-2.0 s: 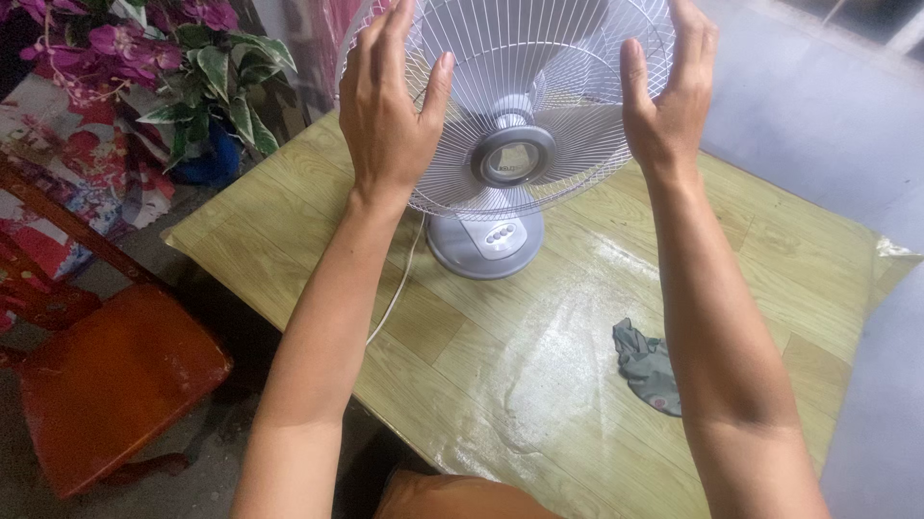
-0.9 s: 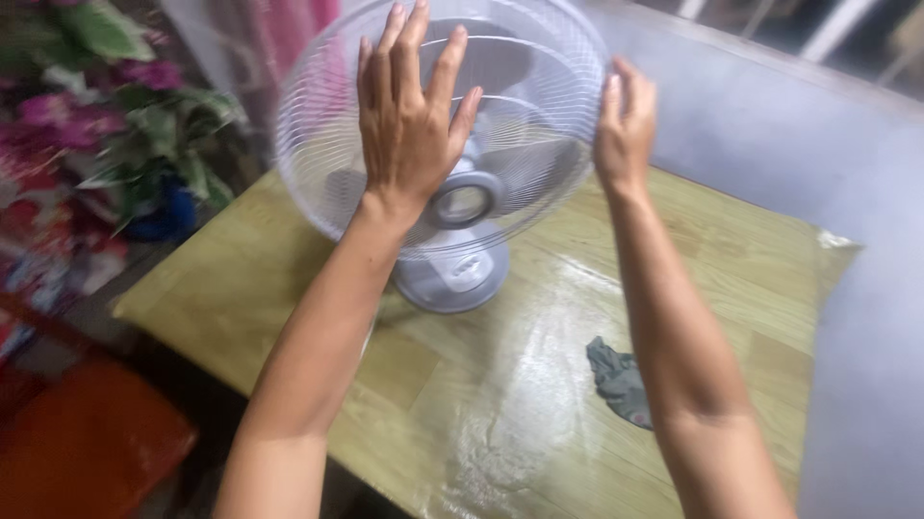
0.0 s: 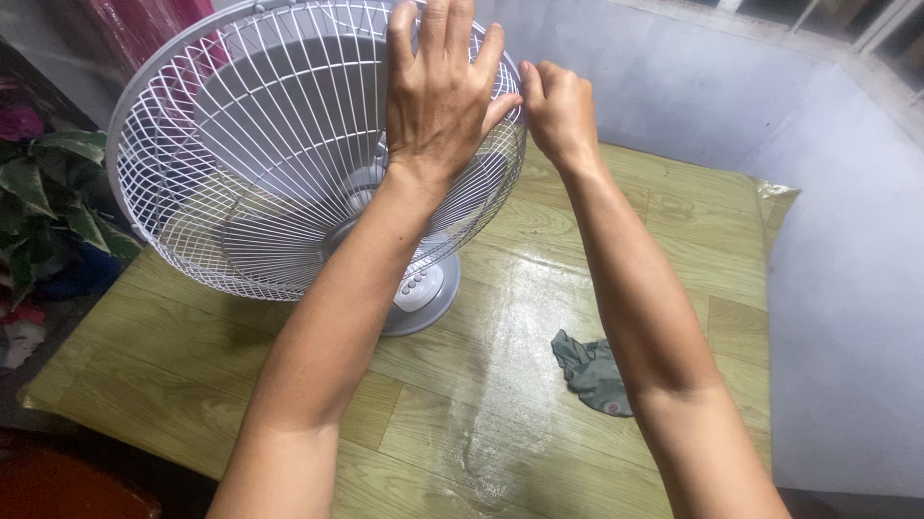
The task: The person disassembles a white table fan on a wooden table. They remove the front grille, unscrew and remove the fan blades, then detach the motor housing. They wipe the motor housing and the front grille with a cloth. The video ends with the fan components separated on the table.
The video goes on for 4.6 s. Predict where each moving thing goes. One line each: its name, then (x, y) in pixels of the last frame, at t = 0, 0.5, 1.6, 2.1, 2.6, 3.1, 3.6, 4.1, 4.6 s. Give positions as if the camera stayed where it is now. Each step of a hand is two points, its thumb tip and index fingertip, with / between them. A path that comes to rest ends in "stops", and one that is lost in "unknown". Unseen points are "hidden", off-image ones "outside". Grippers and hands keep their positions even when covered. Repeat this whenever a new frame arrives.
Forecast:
white wire front fan grille: (318, 148) (315, 151) (346, 162) (338, 164) (336, 158) (335, 155) (331, 155) (334, 155) (321, 160)
white table fan body: (361, 187) (358, 191) (362, 204) (362, 205) (362, 203) (363, 199) (357, 200) (358, 202) (332, 213)
left hand: (511, 100)/(475, 32) (510, 99)/(475, 33) (419, 222)/(374, 139) (421, 225)/(387, 141) (441, 215)/(395, 137) (432, 212)/(387, 133) (439, 208)/(391, 133) (449, 212)/(401, 133) (434, 187)/(391, 127)
right hand: (524, 60)/(529, 89) (542, 69)/(528, 96) (481, 218)/(459, 221) (471, 219)/(456, 220) (471, 228)/(457, 229) (470, 236)/(455, 232) (458, 255)/(461, 226) (453, 260)/(462, 233) (502, 176)/(519, 138)

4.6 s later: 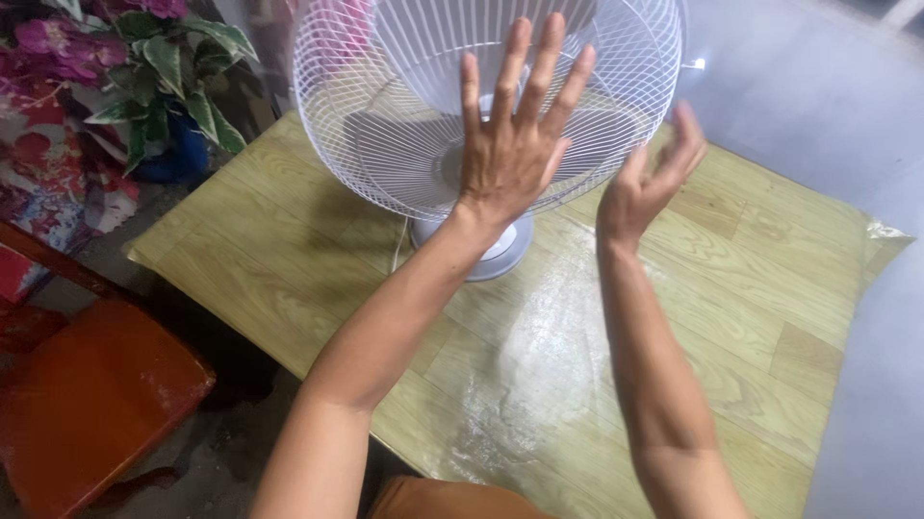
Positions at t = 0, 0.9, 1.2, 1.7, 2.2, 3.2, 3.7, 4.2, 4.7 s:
white wire front fan grille: (488, 87) (486, 108) (489, 105) (496, 102) (497, 103) (487, 96) (507, 98) (537, 118) (505, 105)
white table fan body: (481, 141) (432, 153) (437, 152) (447, 148) (447, 147) (446, 134) (465, 139) (512, 159) (482, 141)
left hand: (574, 141)/(580, 65) (301, 100)/(325, 117) (312, 106)/(321, 136) (317, 103)/(325, 117) (319, 103)/(318, 123) (312, 132)/(310, 155) (369, 197)/(401, 198) (414, 207)/(438, 212) (423, 213)/(435, 221)
right hand: (638, 147)/(672, 113) (354, 18)/outside (372, 24)/outside (361, 24)/outside (362, 20)/outside (374, 31)/outside (355, 15)/outside unknown

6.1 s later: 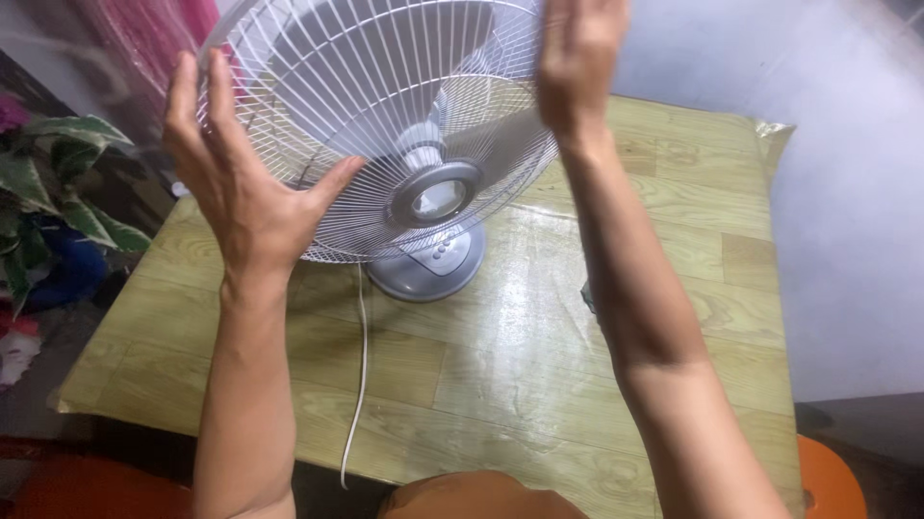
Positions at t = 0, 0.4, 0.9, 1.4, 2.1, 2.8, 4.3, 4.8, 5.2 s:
white wire front fan grille: (397, 123) (398, 121) (409, 115) (405, 113) (555, 224) (652, 208) (651, 196) stops
gray three-blade fan propeller: (422, 147) (422, 147) (422, 147) (422, 147) (422, 147) (422, 147) (422, 147) (441, 133) (424, 136)
white blade cap nut: hidden hidden hidden hidden (402, 150) (402, 150) hidden (446, 145) (444, 144)
left hand: (353, 169)/(212, 75) (352, 171)/(199, 74) (176, 184)/(135, 188) (169, 174)/(191, 180) (389, 237)/(395, 236) (562, 205)/(545, 177) (318, 240)/(309, 214) (447, 164)/(446, 133) (435, 107)/(437, 70)
right hand: outside (589, 31)/(584, 33) (602, 28)/(591, 40) (616, 27)/(602, 47) (732, 179)/(727, 182) (755, 238)/(769, 228) (424, 161)/(423, 128) (427, 161)/(429, 129) (436, 157)/(433, 120)

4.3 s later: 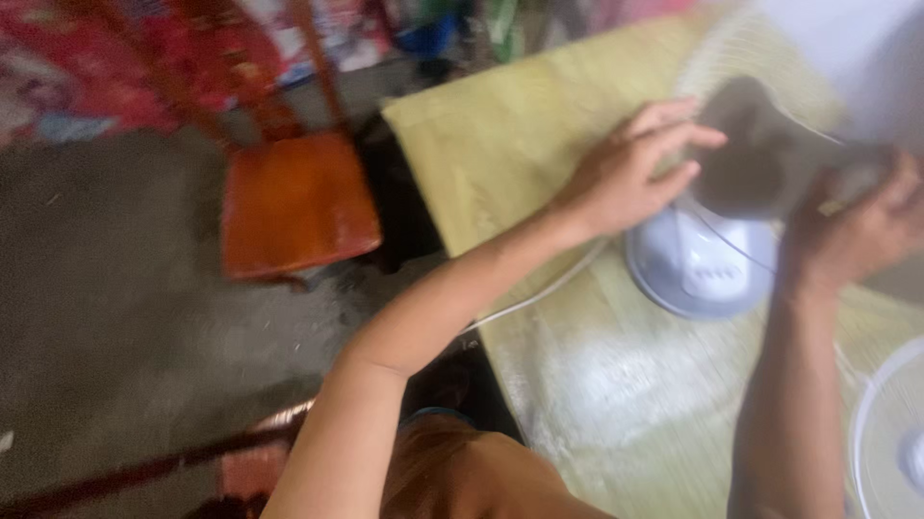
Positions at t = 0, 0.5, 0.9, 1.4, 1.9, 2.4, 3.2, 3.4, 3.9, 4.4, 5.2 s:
white table fan body: (765, 166) (765, 166) (765, 166) (765, 166) (836, 154) (861, 161) (881, 166) (895, 159) stops
gray three-blade fan propeller: (845, 159) (915, 187) (893, 172) (890, 146) (890, 168) (906, 159) (895, 170) (895, 175) (891, 172) (911, 174) (902, 184)
white blade cap nut: hidden (903, 202) (908, 199) (897, 185) (919, 205) outside (909, 199) outside (913, 200) outside (912, 200)
left hand: (693, 166)/(716, 139) (916, 219)/outside outside outside outside outside outside outside (914, 161)/(922, 149) (897, 177)/(902, 134) (853, 191)/(844, 168)
right hand: (830, 195)/(885, 166) (844, 197)/(898, 172) (861, 202)/outside (818, 182)/outside (891, 189)/outside (870, 194)/outside outside/(855, 240) (885, 205)/outside (906, 202)/(889, 221) (855, 209)/outside (850, 213)/(919, 197)

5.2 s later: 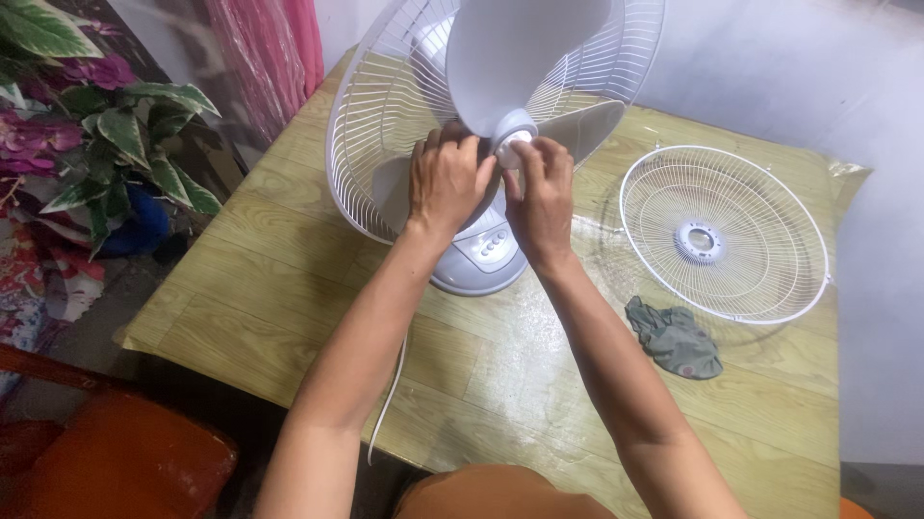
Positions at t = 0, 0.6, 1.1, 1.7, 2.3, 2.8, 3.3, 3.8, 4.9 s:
left hand: (492, 159)/(475, 150) (489, 161)/(466, 140) (493, 157)/(477, 94) (495, 164)/(474, 96) stops
right hand: (503, 173)/(519, 143) (500, 163)/(507, 143) (499, 160)/(537, 121) (506, 154)/(543, 127) (523, 136)/(526, 145) (513, 137)/(529, 134) (499, 155)/(503, 144) (499, 162)/(506, 144) (497, 171)/(530, 125)

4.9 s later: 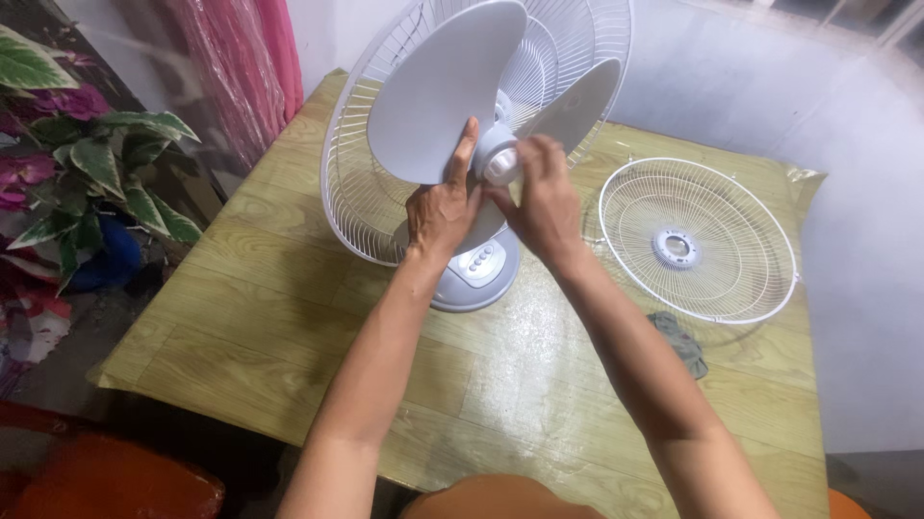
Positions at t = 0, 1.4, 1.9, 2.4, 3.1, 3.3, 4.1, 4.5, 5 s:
gray three-blade fan propeller: (497, 150) (499, 152) (497, 149) (496, 149) (499, 150) (499, 150) (499, 150) (498, 152) (475, 142)
white blade cap nut: (501, 166) (503, 166) (503, 165) (505, 166) (505, 168) (506, 168) (506, 166) (509, 177) (548, 252)
left hand: (488, 186)/(465, 124) (489, 186)/(475, 124) (495, 184)/(473, 126) (486, 189)/(472, 123) (485, 189)/(476, 125) (485, 190)/(473, 125) (488, 193)/(473, 129) (486, 190)/(472, 127) (527, 261)/(521, 213)
right hand: (490, 190)/(521, 146) (496, 180)/(498, 162) (494, 193)/(493, 165) (484, 189)/(522, 147) (517, 157)/(523, 163) (507, 165)/(532, 153) (489, 189)/(504, 152) (529, 163)/(518, 170) (544, 251)/(560, 256)

